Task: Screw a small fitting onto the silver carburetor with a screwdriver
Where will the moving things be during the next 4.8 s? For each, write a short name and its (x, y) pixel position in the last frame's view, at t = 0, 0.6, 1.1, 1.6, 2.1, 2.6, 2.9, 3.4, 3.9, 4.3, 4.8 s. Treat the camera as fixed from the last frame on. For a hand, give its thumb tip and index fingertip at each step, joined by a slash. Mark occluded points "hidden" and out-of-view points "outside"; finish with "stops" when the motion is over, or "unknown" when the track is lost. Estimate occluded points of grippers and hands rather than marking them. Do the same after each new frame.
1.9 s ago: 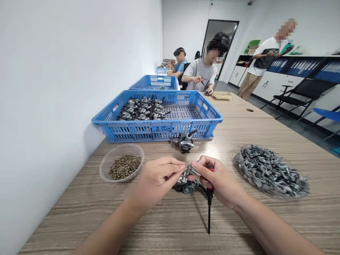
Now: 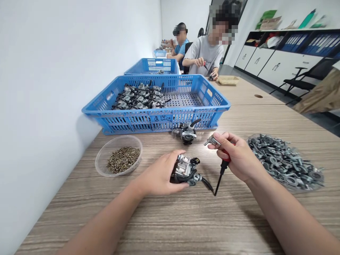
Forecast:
silver carburetor with black hose: (184, 171) (169, 153) (175, 157) (174, 158) (161, 147) (186, 173) (178, 177) (162, 197) stops
small gray metal fitting: (212, 141) (213, 141) (212, 142) (210, 144) (212, 144) (210, 143) (209, 145) (206, 146) (202, 149) (200, 153) (195, 158)
red-handled screwdriver: (224, 164) (228, 164) (227, 164) (226, 165) (227, 164) (227, 163) (226, 166) (224, 166) (221, 168) (219, 172) (215, 178)
left hand: (187, 186)/(186, 153) (163, 160)/(179, 145) (160, 162)/(181, 155) (168, 165)/(182, 151) (170, 154)/(158, 137) (197, 184)/(194, 166) (180, 183)/(190, 152) (173, 167)/(161, 177) (169, 157)/(170, 154) (169, 155)/(170, 156) (172, 154)/(175, 155)
right hand: (214, 134)/(221, 142) (217, 134)/(222, 144) (215, 135)/(221, 143) (211, 137)/(216, 143) (212, 136)/(216, 142) (211, 135)/(215, 143) (209, 137)/(213, 145) (205, 139)/(210, 145) (202, 143)/(207, 147) (200, 146)/(205, 151) (194, 154)/(191, 152)

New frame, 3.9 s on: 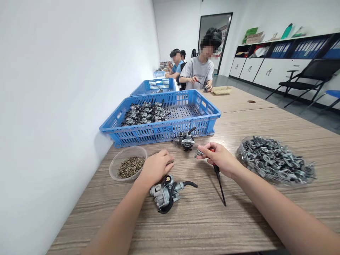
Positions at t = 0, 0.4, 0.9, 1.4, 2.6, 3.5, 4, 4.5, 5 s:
small gray metal fitting: (199, 152) (197, 156) (192, 160) (188, 164) (188, 166) (189, 165) (189, 170) stops
red-handled screwdriver: (216, 168) (214, 171) (211, 176) (207, 182) (204, 186) (204, 189) (213, 187) (213, 187) (215, 188)
left hand: (172, 164)/(173, 161) (172, 161)/(174, 162) (174, 159)/(177, 160) (180, 167)/(186, 166) (181, 168)/(183, 170) (185, 173)/(187, 167) (185, 169)/(188, 168) (187, 176)/(189, 170) (187, 175)/(187, 171)
right hand: (197, 147)/(204, 151) (195, 149)/(202, 154) (191, 156)/(190, 156) (188, 159)/(189, 163) (188, 161)/(189, 166) (190, 159)/(184, 160) (188, 169)/(184, 167) (189, 168)/(187, 168) (193, 171)/(185, 168)

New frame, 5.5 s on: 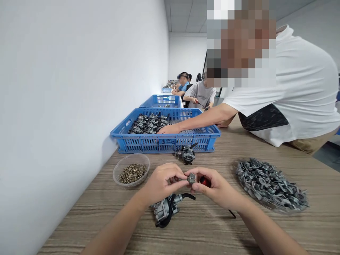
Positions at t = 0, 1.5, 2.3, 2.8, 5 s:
small gray metal fitting: (191, 178) (193, 185) outside outside outside
red-handled screwdriver: (207, 185) (211, 187) outside outside hidden
left hand: (189, 184)/(188, 182) (178, 169)/(184, 158) outside outside outside
right hand: (190, 186)/(185, 176) (192, 194)/(188, 185) outside outside unknown

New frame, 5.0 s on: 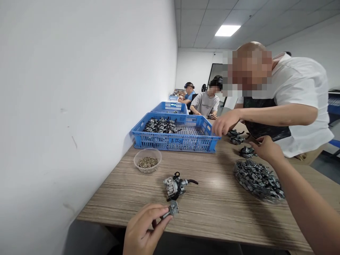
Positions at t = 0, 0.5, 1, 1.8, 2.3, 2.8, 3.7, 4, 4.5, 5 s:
silver carburetor with black hose: (175, 186) (175, 186) (175, 186) (175, 186) (175, 186) (183, 173) (181, 171) (181, 171) (182, 174) (181, 175)
small gray metal fitting: (172, 209) (198, 220) (196, 215) (186, 184) (185, 167) (189, 163) (188, 162) (188, 162) (187, 164) (185, 164)
red-handled screwdriver: hidden hidden (211, 201) (198, 182) (197, 163) (200, 159) (195, 159) stops
left hand: (169, 214)/(169, 213) (191, 225)/(192, 225) (191, 216)/(190, 210) (179, 185)/(178, 185) (180, 193)/(168, 175) (186, 184)/(189, 164) (182, 179)/(185, 163) stops

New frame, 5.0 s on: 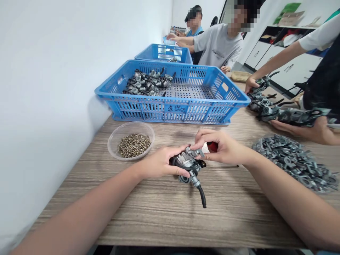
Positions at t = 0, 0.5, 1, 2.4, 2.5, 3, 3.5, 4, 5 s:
small gray metal fitting: (195, 152) (193, 148) (191, 148) (188, 151) (188, 150) (189, 149) (188, 148) (189, 149) (186, 149)
red-handled screwdriver: (212, 147) (210, 144) (211, 147) (211, 148) (212, 147) (211, 145) (220, 140) (216, 146) (217, 142)
left hand: (190, 178)/(194, 149) (189, 175)/(190, 141) (189, 161)/(189, 140) (187, 157)/(187, 148) (188, 157)/(188, 146) (188, 155)/(186, 149) (187, 153)/(185, 147) (187, 154)/(192, 143) (185, 153)/(188, 146)
right hand: (197, 159)/(190, 150) (195, 152)/(190, 146) (196, 151)/(187, 146) (191, 156)/(190, 150) (192, 155)/(190, 149) (192, 154)/(193, 148) (201, 142)/(200, 137) (197, 155)/(195, 149) (200, 145)/(205, 143)

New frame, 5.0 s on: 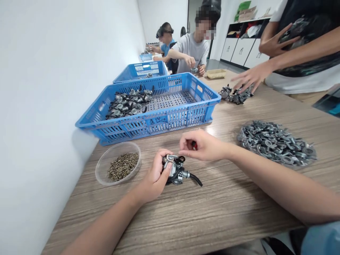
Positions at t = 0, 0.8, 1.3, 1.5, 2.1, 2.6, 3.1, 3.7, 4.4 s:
red-handled screwdriver: (194, 145) (174, 138) (172, 139) (172, 140) (169, 137) (177, 137) (173, 137) (175, 137) (172, 142)
right hand: (180, 153)/(185, 149) (182, 77)/(205, 93) (172, 91)/(205, 101) (173, 91)/(204, 101) (174, 143)/(162, 138) (181, 139)/(173, 134) (174, 142)/(176, 133) (170, 133)/(178, 128) (169, 143)/(172, 137)

